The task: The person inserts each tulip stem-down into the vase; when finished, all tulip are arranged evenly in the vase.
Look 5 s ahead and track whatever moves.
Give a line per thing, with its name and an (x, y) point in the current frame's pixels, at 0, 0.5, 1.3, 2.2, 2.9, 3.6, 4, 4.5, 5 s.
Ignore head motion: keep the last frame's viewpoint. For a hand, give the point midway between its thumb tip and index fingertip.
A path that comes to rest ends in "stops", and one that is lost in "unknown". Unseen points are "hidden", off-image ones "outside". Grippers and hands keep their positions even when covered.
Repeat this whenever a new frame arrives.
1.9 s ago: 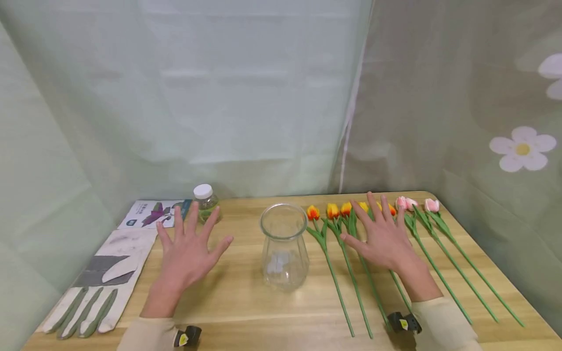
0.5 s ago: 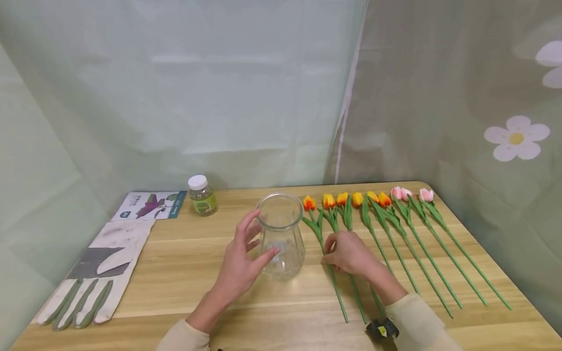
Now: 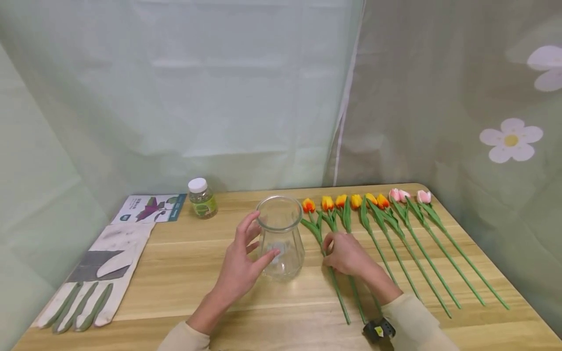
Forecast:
orange-yellow tulip: (322, 249) (324, 244) (326, 213) (329, 178) (333, 163) (342, 154) (343, 152) (332, 151) (305, 156)
right hand: (316, 257) (319, 249) (317, 224) (319, 196) (320, 179) (327, 165) (327, 161) (313, 166) (285, 181)

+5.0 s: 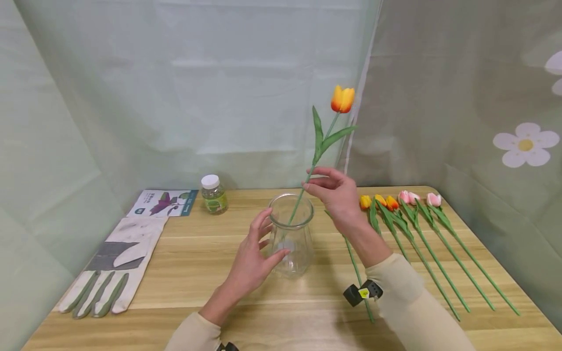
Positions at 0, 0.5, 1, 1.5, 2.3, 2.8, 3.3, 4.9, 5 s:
orange-yellow tulip: (317, 156) (293, 173) (287, 181) (280, 193) stops
orange-yellow tulip: (350, 251) (350, 251) (350, 251) (350, 251) (350, 251) (350, 251) (352, 251) (343, 227) (343, 226)
right hand: (297, 180) (281, 195) (276, 201) (277, 200) (333, 210) (338, 235) (337, 249) (329, 228) (329, 226)

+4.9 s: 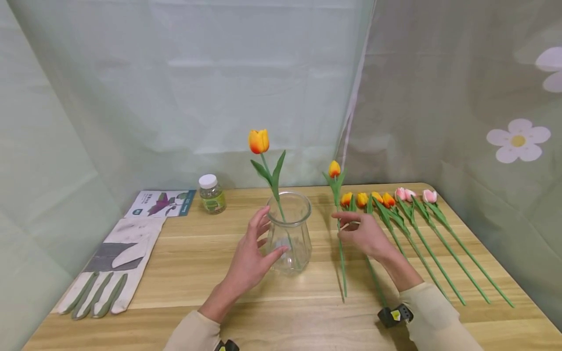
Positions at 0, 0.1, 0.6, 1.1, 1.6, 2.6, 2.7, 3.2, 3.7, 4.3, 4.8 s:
orange-yellow tulip: (339, 223) (338, 222) (340, 208) (337, 205) (337, 198) (340, 164) (340, 163) (327, 149) (299, 166) (292, 177) (293, 178)
right hand: (327, 226) (326, 224) (327, 214) (326, 207) (325, 194) (324, 164) (322, 164) (303, 171) (285, 192) (281, 200) (282, 204)

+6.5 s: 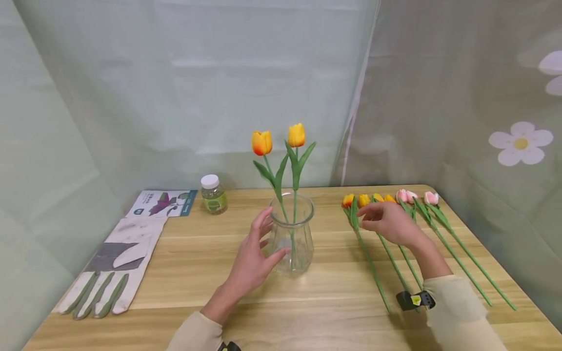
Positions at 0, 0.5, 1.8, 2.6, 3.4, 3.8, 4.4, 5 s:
orange-yellow tulip: (363, 246) (363, 246) (363, 246) (359, 239) (353, 215) (351, 208) (350, 199) (350, 184)
right hand: (349, 220) (351, 243) (347, 248) (344, 234) (340, 215) (338, 206) (341, 191) (342, 176)

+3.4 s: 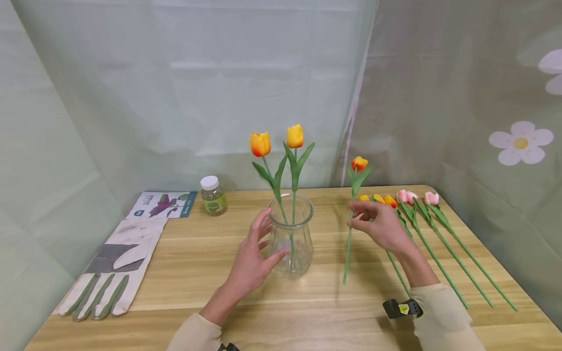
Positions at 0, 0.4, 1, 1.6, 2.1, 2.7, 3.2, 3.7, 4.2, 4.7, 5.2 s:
orange-yellow tulip: (351, 215) (350, 208) (349, 199) (349, 184) (350, 170) (337, 162) (319, 175) (314, 180) (311, 185) (307, 196) (307, 199)
right hand: (339, 216) (338, 207) (340, 191) (341, 177) (336, 167) (314, 174) (300, 189) (295, 195) (294, 202) (300, 204) (336, 197)

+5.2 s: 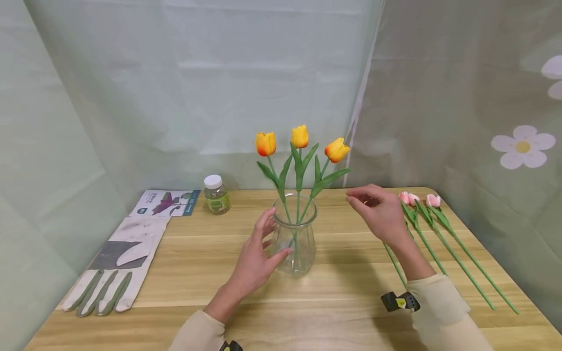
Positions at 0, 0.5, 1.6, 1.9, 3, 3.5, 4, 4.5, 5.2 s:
orange-yellow tulip: (387, 247) (387, 247) (387, 247) (387, 247) (384, 247) (379, 242) (375, 230) (374, 223) (376, 208)
right hand: (339, 198) (365, 207) (375, 237) (376, 245) (369, 250) (363, 246) (361, 231) (362, 222) (362, 208)

